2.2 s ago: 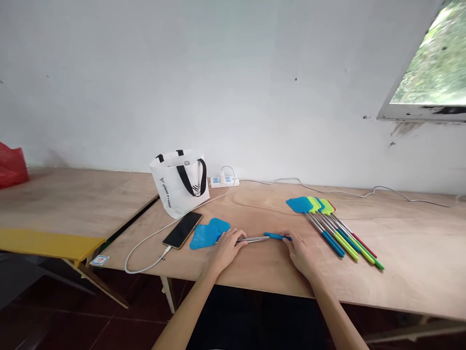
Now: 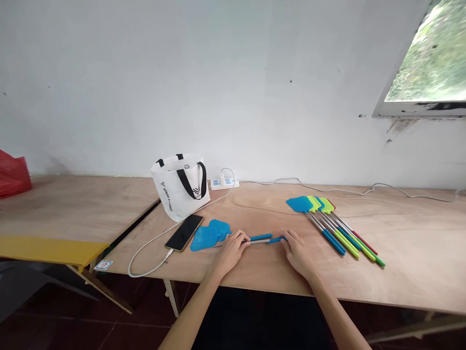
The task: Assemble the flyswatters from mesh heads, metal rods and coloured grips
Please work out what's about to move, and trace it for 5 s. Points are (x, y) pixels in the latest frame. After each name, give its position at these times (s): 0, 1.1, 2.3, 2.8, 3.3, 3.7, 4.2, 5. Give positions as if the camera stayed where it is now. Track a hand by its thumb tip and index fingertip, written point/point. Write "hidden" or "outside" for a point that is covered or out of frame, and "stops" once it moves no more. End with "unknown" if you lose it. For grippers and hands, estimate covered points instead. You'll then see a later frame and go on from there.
metal rod with blue grip: (262, 242) (251, 247) (260, 243) stops
metal rod with blue grip: (245, 239) (248, 241) (260, 238) stops
left hand: (249, 241)/(250, 245) (252, 245)/(253, 250) (253, 247)/(247, 255) stops
right hand: (284, 240)/(278, 240) (274, 248)/(267, 248) stops

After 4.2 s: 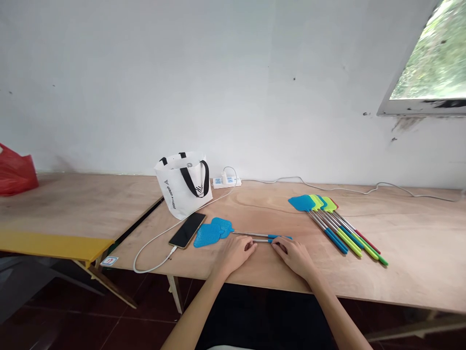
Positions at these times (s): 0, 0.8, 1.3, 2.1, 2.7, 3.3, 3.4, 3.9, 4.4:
blue mesh swatter head: (206, 236) (206, 236) (206, 236) (216, 229) (221, 228) (239, 220) (239, 220) (238, 224) (242, 234)
metal rod with blue grip: (261, 241) (261, 241) (261, 241) (263, 251) (267, 241) (282, 238) (282, 238) (292, 248) (296, 248)
left hand: (255, 244)/(250, 252) (256, 244)/(250, 253) (256, 245)/(250, 253) (215, 240)/(212, 224) (219, 231)/(214, 213) (244, 224)/(238, 216) (242, 223)/(237, 214) (241, 228)/(235, 213) (248, 236)/(238, 236)
right hand: (274, 243)/(272, 247) (275, 244)/(272, 247) (275, 243)/(273, 246) (261, 254)/(256, 245) (271, 242)/(267, 247) (280, 241)/(270, 225) (280, 241)/(269, 224) (281, 245)/(267, 232) (274, 245)/(267, 241)

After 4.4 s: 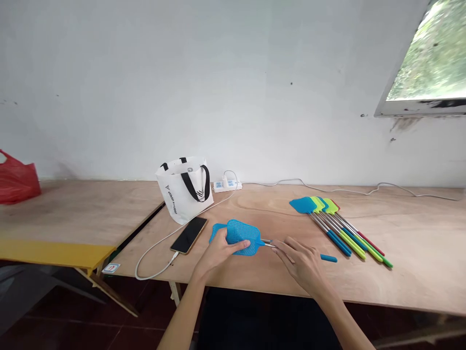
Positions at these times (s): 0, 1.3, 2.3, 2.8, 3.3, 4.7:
blue mesh swatter head: (244, 238) (238, 242) (224, 252) (236, 254) stops
blue mesh swatter head: (218, 232) (218, 232) (228, 232) stops
metal rod with blue grip: (299, 251) (287, 258) (266, 252) (278, 255) stops
metal rod with blue grip: (266, 241) (266, 241) (266, 241) (267, 238) (273, 233) (270, 235)
left hand: (250, 240)/(240, 240) (243, 235)/(236, 236) (227, 233)/(229, 234) (224, 231)/(228, 228) (223, 230)/(222, 224) (224, 231)/(223, 223)
right hand: (276, 249)/(269, 245) (265, 253)/(257, 245) (281, 243)/(279, 244) (288, 239)/(285, 242) (291, 236)/(288, 238) (287, 236)/(286, 239)

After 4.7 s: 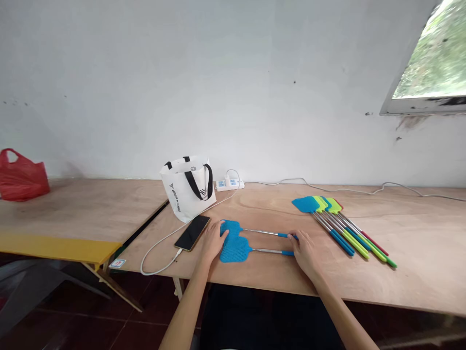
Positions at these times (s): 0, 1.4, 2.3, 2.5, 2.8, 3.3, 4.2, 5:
blue mesh swatter head: (231, 228) (233, 233) (231, 216) (231, 212) (231, 213) (229, 211) (246, 222) (255, 225)
metal rod with blue grip: (272, 233) (282, 232) (279, 229) (289, 213) (292, 215) (294, 232) (301, 255) (328, 257)
right hand: (290, 235)/(288, 238) (298, 238)/(297, 242) (294, 237)/(293, 239) (305, 233)/(301, 228) (299, 233)/(297, 227) (290, 238)/(284, 224) (284, 249)/(273, 242) (291, 245)/(288, 245)

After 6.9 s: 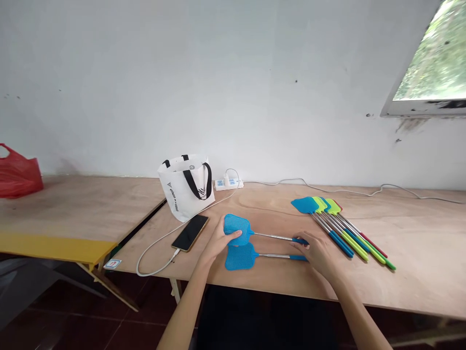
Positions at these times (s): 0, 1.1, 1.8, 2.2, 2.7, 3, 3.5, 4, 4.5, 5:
metal rod with blue grip: (283, 257) (280, 252) (280, 249) stops
left hand: (243, 230)/(237, 219) (240, 235)/(238, 227) (229, 231)/(229, 225) (230, 231)/(231, 224) (229, 231)/(229, 224) stops
right hand: (292, 240)/(293, 241) (284, 251)/(286, 252) (301, 238)/(292, 236) (307, 241)/(304, 240) (307, 240)/(302, 239) (309, 239)/(308, 239) stops

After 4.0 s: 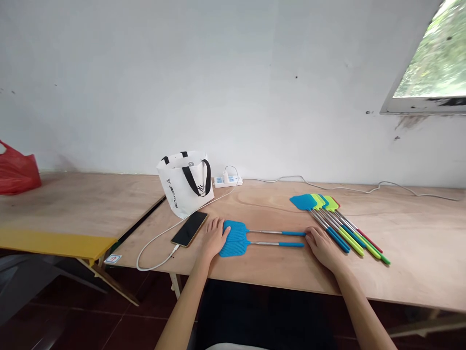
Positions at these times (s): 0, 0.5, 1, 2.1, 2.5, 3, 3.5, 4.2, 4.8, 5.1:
blue mesh swatter head: (235, 230) (235, 230) (235, 230) (231, 212) (229, 208) (222, 212) (164, 207) (219, 220) (227, 217) (234, 221)
metal rod with blue grip: (277, 232) (277, 232) (277, 232) (279, 224) (284, 229) (277, 241) (264, 224) (280, 242) (280, 246) (284, 252)
left hand: (228, 227)/(225, 220) (228, 227)/(225, 220) (228, 227)/(225, 220) (228, 216)/(223, 205) (235, 216)/(235, 215) (256, 225)/(267, 232) (197, 205)/(205, 215) (252, 225)/(265, 230) (259, 228)/(273, 231) (269, 234)/(282, 236)
right hand: (308, 237)/(304, 236) (308, 237)/(304, 236) (307, 236)/(304, 236) (298, 230)/(294, 229) (293, 236)/(288, 230) (276, 244)/(268, 234) (303, 232)/(300, 234) (279, 243)/(272, 243) (275, 244)/(265, 239) (274, 245)/(268, 247)

